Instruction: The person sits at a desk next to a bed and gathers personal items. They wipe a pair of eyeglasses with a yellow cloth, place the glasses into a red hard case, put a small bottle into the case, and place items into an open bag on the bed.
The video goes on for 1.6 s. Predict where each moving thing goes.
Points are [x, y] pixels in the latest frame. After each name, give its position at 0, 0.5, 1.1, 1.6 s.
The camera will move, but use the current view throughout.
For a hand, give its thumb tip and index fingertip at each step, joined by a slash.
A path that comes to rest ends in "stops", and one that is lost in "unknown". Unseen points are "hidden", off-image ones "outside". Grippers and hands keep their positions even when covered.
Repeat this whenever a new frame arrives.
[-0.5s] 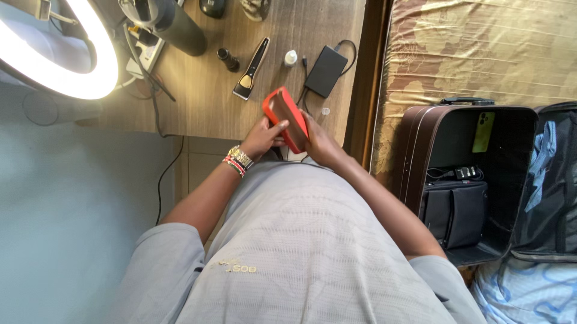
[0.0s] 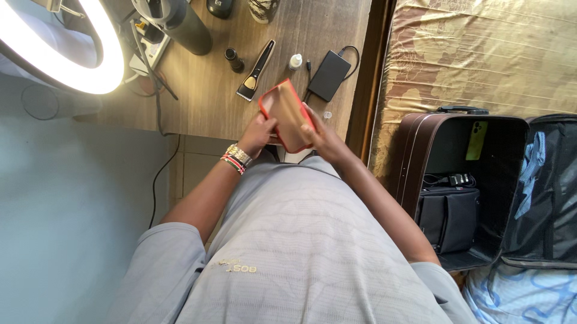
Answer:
red hard glasses case: [288, 115] [267, 111] [280, 108] [268, 108]
small white spray bottle: [295, 61] [295, 61] [291, 110] [263, 111]
left hand: [277, 118]/[280, 114] [256, 117]/[257, 109] [272, 116]/[277, 110] [254, 114]/[258, 101]
right hand: [305, 128]/[309, 110] [302, 60]/[309, 38] [299, 116]/[306, 108] [313, 126]/[312, 119]

